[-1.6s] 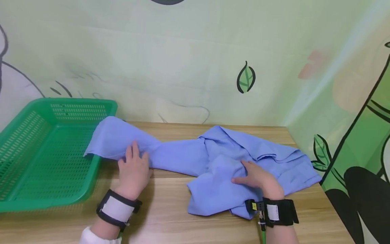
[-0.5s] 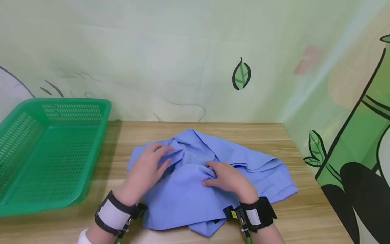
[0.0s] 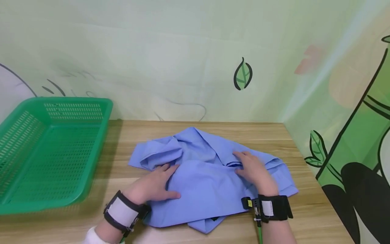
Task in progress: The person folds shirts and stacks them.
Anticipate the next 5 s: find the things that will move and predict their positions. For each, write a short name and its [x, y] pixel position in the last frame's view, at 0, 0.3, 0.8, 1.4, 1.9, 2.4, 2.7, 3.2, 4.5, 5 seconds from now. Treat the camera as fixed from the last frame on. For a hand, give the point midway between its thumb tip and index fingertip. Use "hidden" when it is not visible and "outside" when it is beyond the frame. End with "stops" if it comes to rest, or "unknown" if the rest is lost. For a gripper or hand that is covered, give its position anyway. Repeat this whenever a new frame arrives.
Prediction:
light blue button-up shirt: [208, 178] [206, 176] [199, 173] [194, 173] [193, 168] [170, 174] [167, 172] [168, 163] [191, 166] [193, 165]
left hand: [178, 174] [175, 163] [153, 149] [154, 156] [150, 141] [173, 141] [160, 143] [171, 145] [157, 149] [172, 164]
right hand: [230, 157] [237, 150] [262, 137] [253, 139] [249, 158] [204, 181] [200, 184] [178, 194] [211, 172] [235, 163]

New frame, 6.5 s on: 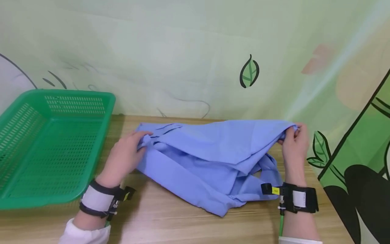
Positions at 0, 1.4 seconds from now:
light blue button-up shirt: [210, 161] [194, 162]
right hand: [279, 126] [271, 142]

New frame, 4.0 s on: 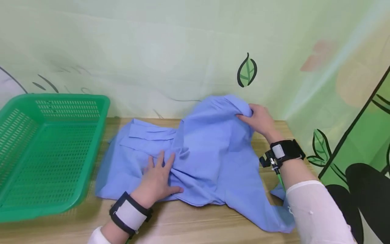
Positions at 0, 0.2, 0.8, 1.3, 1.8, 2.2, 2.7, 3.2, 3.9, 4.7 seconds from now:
light blue button-up shirt: [195, 159] [206, 158] [207, 163] [211, 162] [214, 164] [214, 166] [209, 165] [205, 168] [213, 183] [211, 181]
left hand: [178, 167] [171, 163] [157, 160] [150, 156] [162, 159] [159, 160] [149, 157] [151, 161] [160, 169] [156, 149]
right hand: [237, 117] [269, 122] unknown

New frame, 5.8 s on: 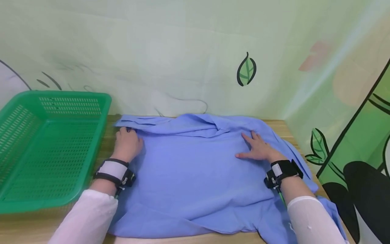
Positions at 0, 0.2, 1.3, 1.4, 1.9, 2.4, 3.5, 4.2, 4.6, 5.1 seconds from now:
left hand: [137, 135] [138, 128] [153, 207] [151, 208] [126, 206] [140, 208] [131, 197] [149, 200] [140, 207] [138, 197]
right hand: [233, 143] [233, 142] [239, 159] [243, 162] [289, 209] [301, 209] [229, 130] [277, 200] [296, 189] [281, 184]

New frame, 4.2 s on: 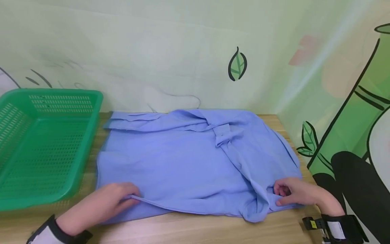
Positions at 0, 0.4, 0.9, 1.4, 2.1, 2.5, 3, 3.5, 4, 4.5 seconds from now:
left hand: [142, 195] [134, 202] [133, 193] [126, 193] [130, 193] [160, 200] [166, 211] [169, 156] [146, 138] [135, 124]
right hand: [268, 192] [286, 181] [273, 176] [287, 182] [291, 187] [247, 149] [227, 134] [195, 144] [209, 147] [233, 162]

